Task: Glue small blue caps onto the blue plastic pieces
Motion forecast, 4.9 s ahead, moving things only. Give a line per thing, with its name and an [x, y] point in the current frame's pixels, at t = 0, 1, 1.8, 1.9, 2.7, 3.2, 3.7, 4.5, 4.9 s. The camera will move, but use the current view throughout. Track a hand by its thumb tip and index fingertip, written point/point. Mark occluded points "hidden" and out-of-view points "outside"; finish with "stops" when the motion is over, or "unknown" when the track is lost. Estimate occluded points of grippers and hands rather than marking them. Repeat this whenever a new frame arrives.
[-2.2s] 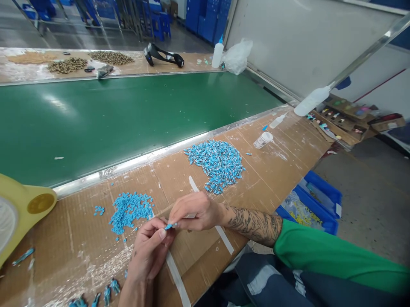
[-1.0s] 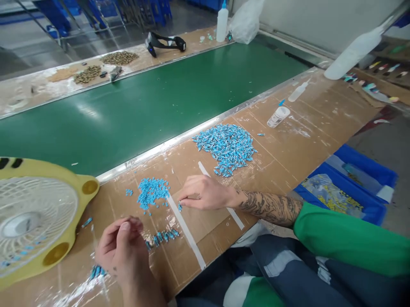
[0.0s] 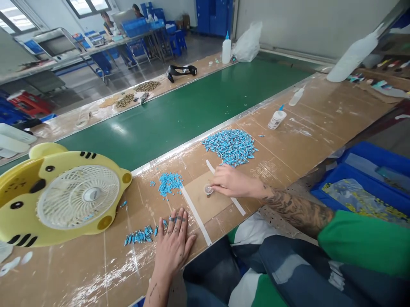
bunch of capped blue pieces: [145, 234] [127, 235] [127, 235] [127, 235] [127, 235] [127, 235] hidden hidden hidden
wooden glue toothpick: [210, 188] [210, 188] [210, 188] [210, 188] [210, 188] [210, 188] [211, 188] [202, 181] [195, 185]
small blue cap: hidden hidden hidden hidden hidden hidden [170, 199] [188, 187] [192, 189]
left hand: [192, 236]/[187, 214] [170, 199]/[170, 198] [172, 191]/[171, 197] [173, 193]/[172, 198] [171, 204]/[170, 204] [172, 201]/[171, 206] [170, 201]/[167, 202] [188, 185]/[189, 191] [191, 187]/[192, 193]
right hand: [212, 188]/[213, 189] [209, 175]/[208, 177] [211, 176]/[212, 178] [211, 177]/[211, 179] [210, 179]/[210, 181] [211, 179]/[211, 181] [216, 187]/[213, 185] [205, 175]/[206, 177] [197, 180]/[199, 182]

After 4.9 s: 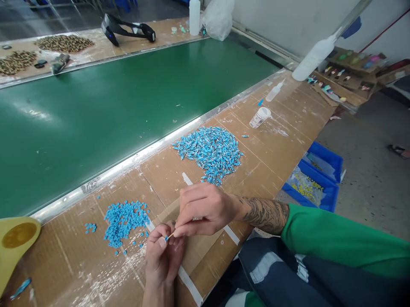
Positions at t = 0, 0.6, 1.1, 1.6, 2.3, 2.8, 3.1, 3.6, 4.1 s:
wooden glue toothpick: [172, 235] [192, 221] stops
small blue cap: [167, 239] [163, 237] [159, 235] [158, 236] [163, 235] [170, 235] [172, 235] [169, 228] [168, 230]
blue plastic piece: hidden hidden hidden [184, 177] [171, 232] [174, 232] [177, 232] [174, 226] [174, 226]
left hand: [164, 240]/[166, 243] [162, 237]/[163, 242] [158, 235]/[159, 239] [157, 236]/[159, 240] [161, 236]/[165, 235] [168, 235]/[172, 236] [172, 234]/[174, 236] [168, 229]/[171, 231] [163, 234]/[165, 227]
right hand: [175, 237]/[178, 230] [194, 221]/[198, 211] [198, 163]/[198, 167] [190, 177]/[183, 178] [181, 232]/[174, 241] [183, 235]/[181, 243] [183, 234]/[182, 240] [183, 231]/[177, 233] [180, 231]/[175, 231]

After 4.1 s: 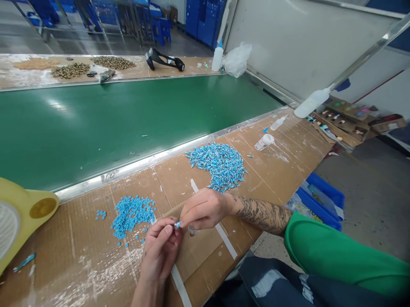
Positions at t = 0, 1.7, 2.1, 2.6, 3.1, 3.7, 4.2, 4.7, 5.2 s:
wooden glue toothpick: [197, 223] [197, 223] [198, 222] [199, 222] [198, 221] [195, 223] [186, 227] [187, 228] [197, 226]
blue plastic piece: [179, 225] hidden outside hidden hidden hidden hidden hidden hidden
small blue cap: hidden hidden hidden hidden hidden [167, 234] [176, 235] [178, 235] [173, 233]
left hand: [171, 228]/[172, 223] [131, 267]/[120, 261] [134, 248]/[132, 244] [136, 238]/[133, 248] [135, 237]/[135, 245] [168, 233]/[166, 234] [175, 233]/[175, 236] [176, 234]/[176, 236] [173, 234]/[171, 236]
right hand: [187, 227]/[181, 228] [207, 227]/[200, 217] [204, 222]/[203, 219] [205, 222]/[203, 219] [204, 222]/[203, 221] [198, 223]/[200, 223] [194, 222]/[196, 223] [196, 218]/[197, 219] [199, 174]/[198, 175]

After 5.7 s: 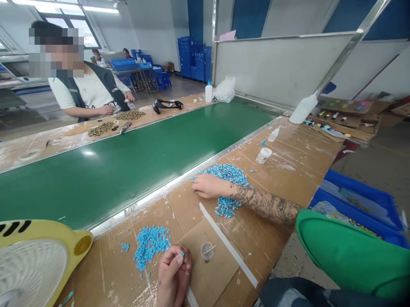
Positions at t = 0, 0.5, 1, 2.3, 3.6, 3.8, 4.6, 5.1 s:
small blue cap: [183, 254] [181, 256] [162, 256] [172, 254] [177, 249] [177, 250] [164, 266] hidden
blue plastic piece: [193, 180] [194, 257] [194, 257] [175, 248] [179, 246] [179, 248] [167, 261] outside
left hand: [181, 255]/[181, 256] [179, 255]/[180, 256] [163, 259]/[163, 257] [171, 257]/[171, 256] [177, 253]/[177, 251] [177, 254]/[177, 254] [166, 269]/[161, 264] outside
right hand: [198, 193]/[197, 195] [187, 236]/[185, 235] [191, 252]/[192, 251] [177, 249]/[175, 247] [180, 246]/[178, 247] [180, 246]/[178, 248] [196, 227]/[192, 224] [211, 240]/[205, 239]

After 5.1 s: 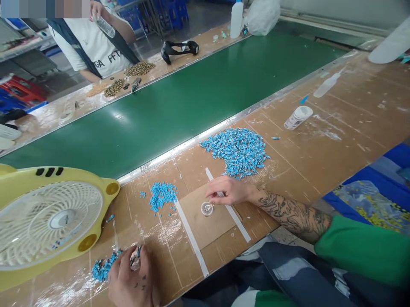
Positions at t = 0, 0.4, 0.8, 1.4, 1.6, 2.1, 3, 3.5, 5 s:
wooden glue toothpick: [209, 206] [210, 205] [210, 205] [210, 205] [208, 206] [210, 208] [188, 204] [187, 204] [208, 209]
small blue cap: hidden hidden hidden hidden hidden [172, 203] [184, 209] [185, 209] [180, 203]
left hand: [145, 251]/[140, 243] [160, 209]/[161, 211] [162, 208]/[161, 210] [161, 206]/[161, 212] [161, 207]/[162, 209] [168, 204]/[171, 208] [182, 209]/[185, 210] [183, 210]/[185, 211] [176, 206]/[181, 207]
right hand: [209, 202]/[205, 199] [211, 203]/[207, 201] [211, 204]/[208, 203] [211, 203]/[209, 203] [212, 204]/[210, 205] [213, 209]/[215, 209] [191, 199]/[195, 201] [189, 202]/[193, 203] [187, 198]/[190, 196]

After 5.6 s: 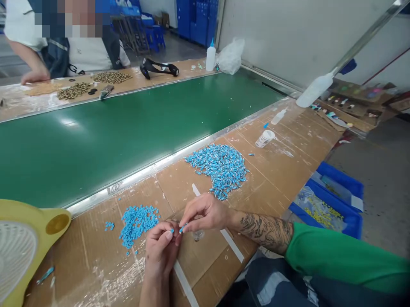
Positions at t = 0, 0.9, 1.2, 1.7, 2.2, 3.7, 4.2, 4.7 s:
blue plastic piece: [181, 230] [181, 229] [181, 229] [178, 224] [181, 223] outside hidden hidden
left hand: [173, 232]/[173, 232] [178, 232]/[178, 234] [177, 230]/[178, 233] [171, 228]/[173, 227] [181, 227]/[177, 219] [153, 243]/[152, 241] [138, 240]/[137, 239] [141, 233]/[140, 234]
right hand: [184, 233]/[180, 226] [189, 225]/[182, 230] [190, 227]/[182, 233] [187, 223]/[179, 227] [183, 224]/[179, 220] [196, 226]/[191, 220] stops

